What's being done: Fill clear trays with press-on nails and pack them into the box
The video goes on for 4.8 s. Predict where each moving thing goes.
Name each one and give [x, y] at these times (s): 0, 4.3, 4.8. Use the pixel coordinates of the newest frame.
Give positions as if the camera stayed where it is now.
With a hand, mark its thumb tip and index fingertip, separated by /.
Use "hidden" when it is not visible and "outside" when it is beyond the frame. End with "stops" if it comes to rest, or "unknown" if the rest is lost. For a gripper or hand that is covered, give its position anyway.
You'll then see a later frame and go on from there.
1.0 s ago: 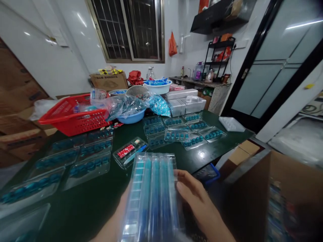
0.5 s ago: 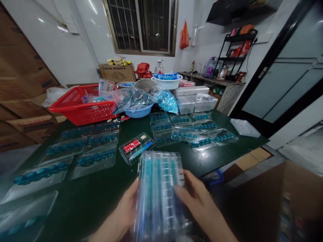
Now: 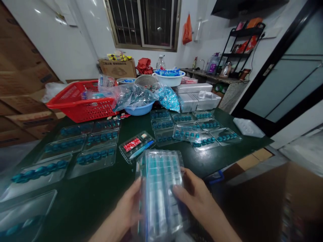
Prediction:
stack of filled clear nail trays: [163, 194] [244, 159] [238, 158]
right hand: [175, 187]/[172, 172] [257, 185]/[259, 174] [234, 177]/[288, 184]

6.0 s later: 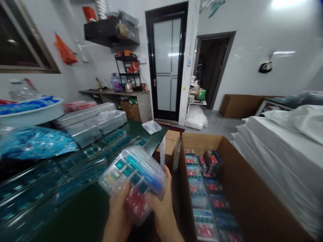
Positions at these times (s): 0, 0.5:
stack of filled clear nail trays: [134, 182] [166, 159]
left hand: [130, 181]/[130, 175] [170, 162]/[161, 153]
right hand: [150, 197]/[165, 167] [185, 172]/[187, 156]

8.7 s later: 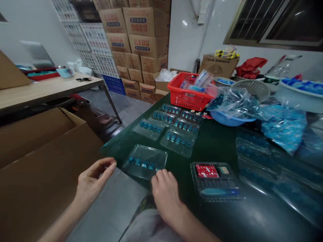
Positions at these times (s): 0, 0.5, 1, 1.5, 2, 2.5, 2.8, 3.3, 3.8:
clear tray with red sheet and blue file: [216, 181] [216, 181] [216, 181] [214, 178] [211, 175] [220, 181] [220, 179] [214, 173] [228, 186]
clear lid with teal nails: [145, 163] [130, 176] [156, 164] [206, 152] [218, 149] [224, 175] [221, 173] [213, 170] [226, 182]
left hand: [119, 169]/[117, 164] [127, 177]/[135, 170] [131, 148]/[162, 140] [201, 125]/[219, 135] [227, 131]/[233, 135] [248, 207]/[244, 160] [242, 205]/[239, 160] [235, 207]/[234, 165] [236, 211]/[254, 176]
right hand: [159, 182]/[155, 185] [140, 205]/[141, 205] [146, 213]/[151, 206] [243, 198]/[239, 184] [239, 204]/[237, 191] [247, 207]/[244, 190] [248, 207]/[245, 191] [250, 207]/[246, 192] [273, 211]/[268, 197]

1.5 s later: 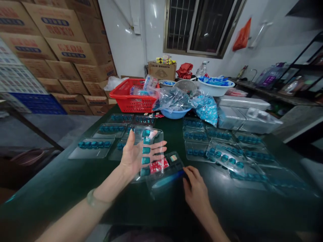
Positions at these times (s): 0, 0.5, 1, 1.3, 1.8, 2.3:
clear tray with red sheet and blue file: [165, 173] [162, 172] [168, 174] [168, 172] [164, 169] [173, 175]
clear lid with teal nails: [146, 153] [153, 148] [167, 167] [166, 166] [163, 166] [172, 172]
left hand: [134, 131]/[157, 134] [152, 129]/[166, 130] [186, 184]/[180, 147] [184, 185]/[178, 148] [181, 190]/[178, 154] [182, 193]/[189, 156]
right hand: [188, 177]/[184, 168] [186, 184]/[183, 174] [190, 184]/[186, 171] [191, 183]/[187, 172] [191, 183]/[188, 172] [200, 178]/[200, 167]

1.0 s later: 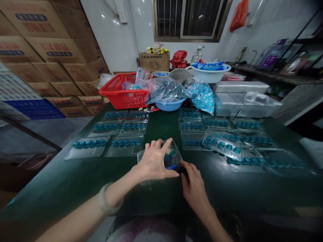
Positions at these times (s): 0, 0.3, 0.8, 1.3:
clear lid with teal nails: [159, 160] [159, 159] [157, 159] [166, 164]
left hand: [179, 175]/[173, 139] [178, 176]/[172, 140] [176, 180]/[173, 146] [177, 183]/[182, 147]
right hand: [185, 174]/[181, 162] [185, 173]/[182, 163] [186, 173]/[182, 162] [194, 167]/[194, 157]

